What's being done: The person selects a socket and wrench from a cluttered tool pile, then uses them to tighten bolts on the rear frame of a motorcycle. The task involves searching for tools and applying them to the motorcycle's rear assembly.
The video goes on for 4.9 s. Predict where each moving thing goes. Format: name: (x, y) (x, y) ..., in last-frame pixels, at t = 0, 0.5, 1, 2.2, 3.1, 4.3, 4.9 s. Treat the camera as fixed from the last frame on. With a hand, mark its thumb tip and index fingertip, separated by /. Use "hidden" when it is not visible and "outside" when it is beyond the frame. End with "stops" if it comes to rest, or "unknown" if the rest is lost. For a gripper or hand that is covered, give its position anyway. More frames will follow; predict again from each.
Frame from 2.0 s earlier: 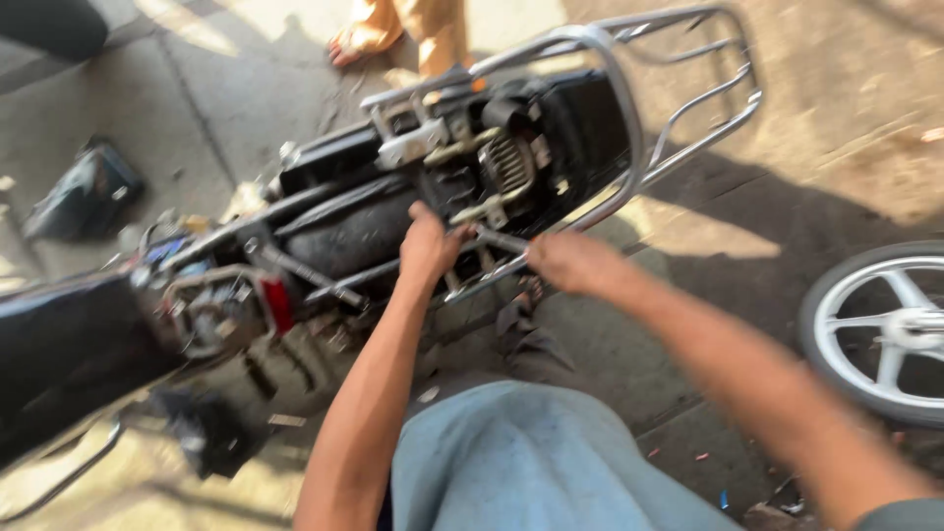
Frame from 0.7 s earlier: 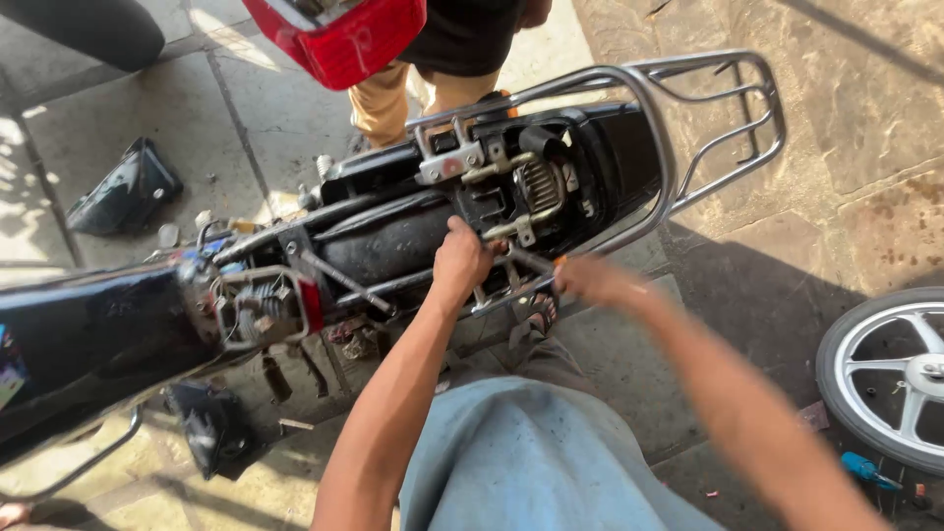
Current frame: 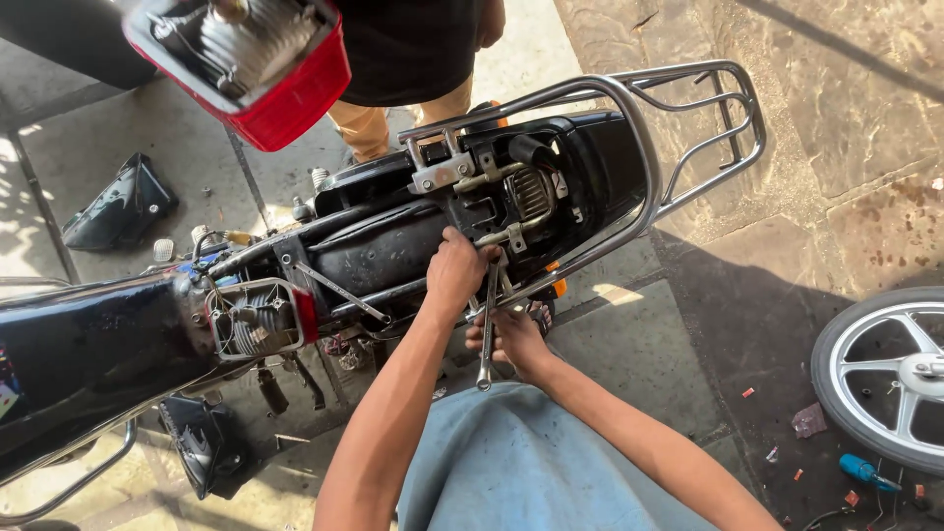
long steel ring spanner: (488, 324) (542, 284) (511, 302) (550, 267) (465, 320) (548, 274) (477, 315)
left hand: (495, 247)/(451, 245) (499, 251)/(450, 243) (494, 249)/(449, 244) (488, 257)/(453, 249) (494, 249)/(492, 243) (497, 239)/(488, 236) (496, 247)/(501, 242)
right hand: (493, 315)/(481, 328) (553, 290)/(555, 292) (518, 319)/(513, 308) (563, 283)/(570, 279) (470, 325)/(459, 333) (574, 299)/(573, 291) (469, 365)/(474, 357)

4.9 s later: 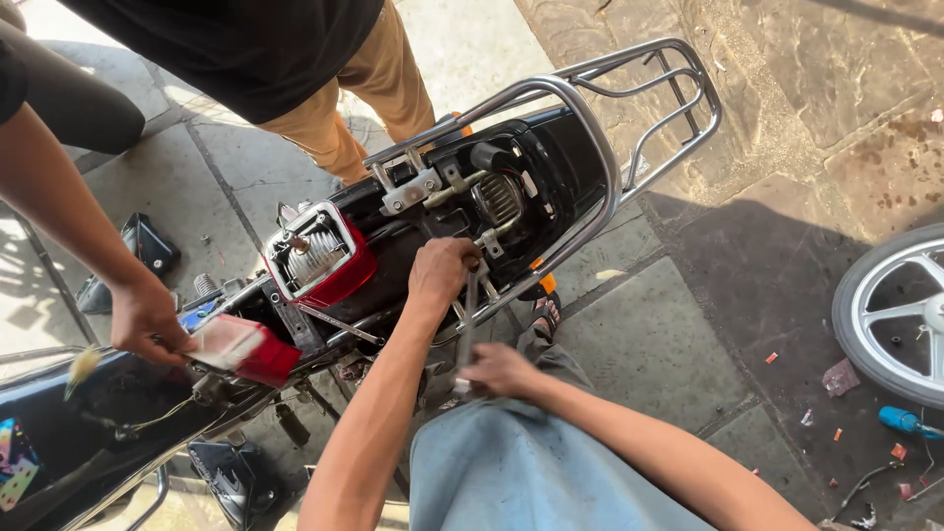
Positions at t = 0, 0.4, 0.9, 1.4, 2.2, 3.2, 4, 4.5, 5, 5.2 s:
long steel ring spanner: (468, 327) (492, 307) (490, 334) (524, 272) (446, 341) (485, 327) (578, 312) (568, 328) stops
left hand: (474, 258)/(479, 253) (467, 262)/(468, 253) (469, 265)/(477, 258) (467, 259)/(463, 254) (466, 260)/(476, 255) (467, 263)/(469, 257) (466, 272)/(466, 262) (478, 264)/(456, 273) (458, 262)/(458, 253) (477, 262)/(448, 275)
right hand: (468, 377)/(473, 369) (562, 323)/(545, 313) (490, 382)/(492, 382) (576, 296)/(574, 302) (444, 373)/(441, 372) (504, 356)/(489, 358) (607, 334)/(610, 361) (596, 348)/(599, 376) stops

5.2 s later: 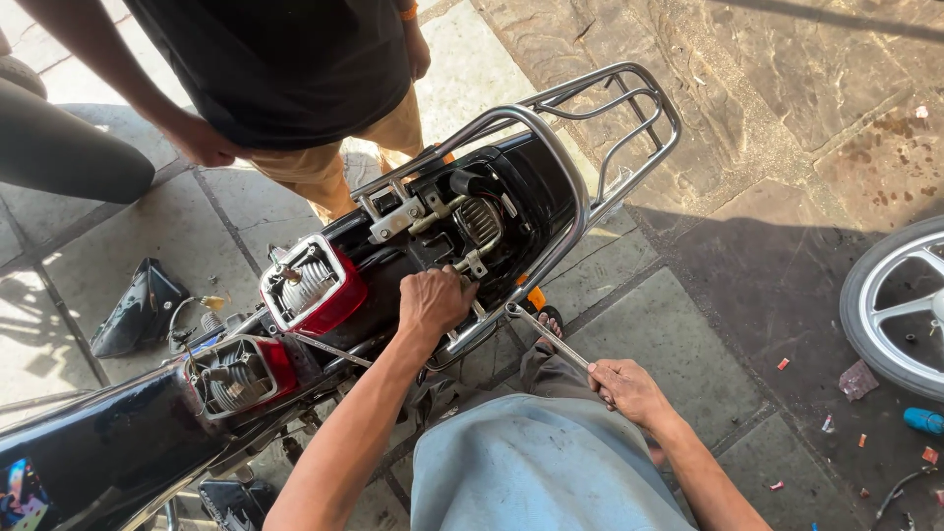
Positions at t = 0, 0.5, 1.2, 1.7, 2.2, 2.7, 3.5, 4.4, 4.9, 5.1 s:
long steel ring spanner: (565, 347) (562, 347) (532, 319) (537, 316) (527, 314) (527, 314) (517, 320) (447, 364) (472, 351) (469, 358)
left hand: (470, 282)/(443, 297) (467, 275)/(445, 294) (461, 271)/(450, 275) (451, 281)/(448, 268) (469, 275)/(450, 272) (464, 274)/(452, 262) (409, 276)/(423, 277) (439, 299)/(428, 297) (433, 298)/(419, 301) (435, 302)/(420, 300)
right hand: (590, 364)/(597, 392) (588, 365)/(595, 394) (562, 345)/(564, 371) (568, 343)/(567, 369) (553, 336)/(552, 362) (555, 338)/(554, 363) (543, 341)/(545, 365) (454, 393)/(448, 400) (486, 382)/(481, 369) (481, 380)/(479, 384)

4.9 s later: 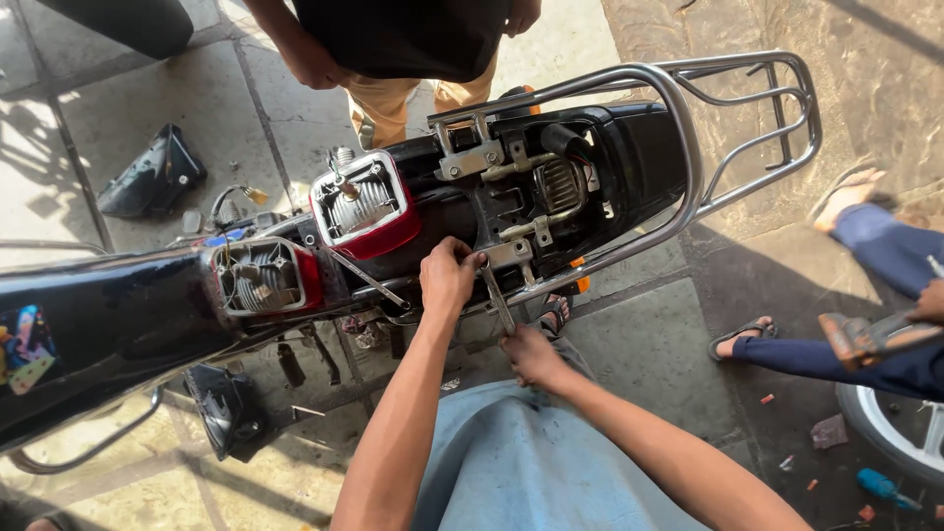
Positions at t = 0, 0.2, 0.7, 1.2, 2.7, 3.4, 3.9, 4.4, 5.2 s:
long steel ring spanner: (504, 316) (499, 322) (505, 317) (514, 322) (539, 276) (472, 333) (536, 295) (509, 313) (530, 292)
left hand: (484, 253)/(468, 252) (484, 258)/(468, 251) (489, 263)/(479, 261) (482, 266)/(475, 259) (485, 260)/(474, 252) (482, 269)/(477, 261) (484, 265)/(482, 256) stops
right hand: (506, 349)/(504, 334) (502, 346)/(499, 349) (503, 342)/(500, 340) (522, 346)/(520, 351) (565, 305)/(568, 298) (478, 338)/(470, 345) (551, 310)/(555, 320) (515, 333)/(513, 331) (536, 309)/(537, 308)

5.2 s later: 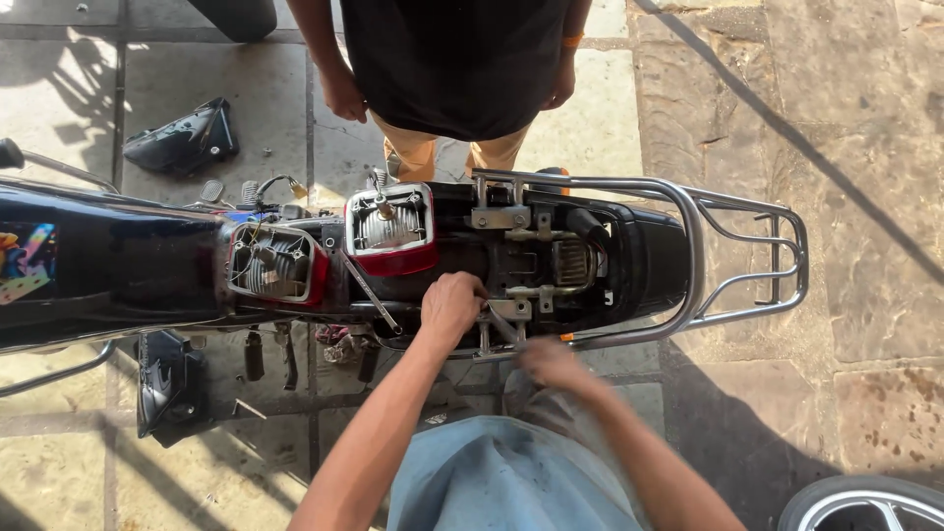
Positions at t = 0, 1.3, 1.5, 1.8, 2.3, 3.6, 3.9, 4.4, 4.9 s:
long steel ring spanner: (516, 339) (461, 348) (455, 345) (534, 321) (459, 346) (512, 346) (525, 334) (493, 386) (474, 385)
right hand: (516, 357)/(517, 358) (438, 348)/(430, 350) (449, 355)/(442, 361) (544, 338)/(552, 343) (451, 360)/(443, 358) (507, 354)/(498, 350) (535, 345)/(533, 346) (520, 339)/(512, 340) (477, 352)/(492, 346)

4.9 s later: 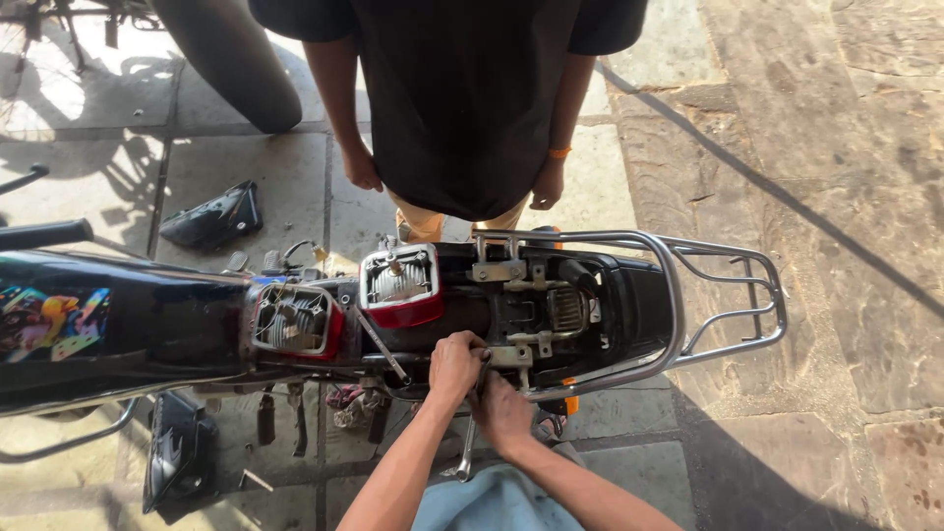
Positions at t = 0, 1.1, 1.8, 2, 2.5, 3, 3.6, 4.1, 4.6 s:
long steel ring spanner: (472, 422) (583, 431) (580, 432) (579, 431) (576, 430) (576, 424) (586, 461) (573, 420) (571, 417)
right hand: (474, 389)/(490, 383) (572, 394)/(570, 408) (572, 396)/(570, 409) (569, 395)/(567, 407) (562, 394)/(561, 408) (559, 385)/(558, 401) (552, 401)/(550, 396) (554, 381)/(551, 395) (549, 380)/(549, 394)

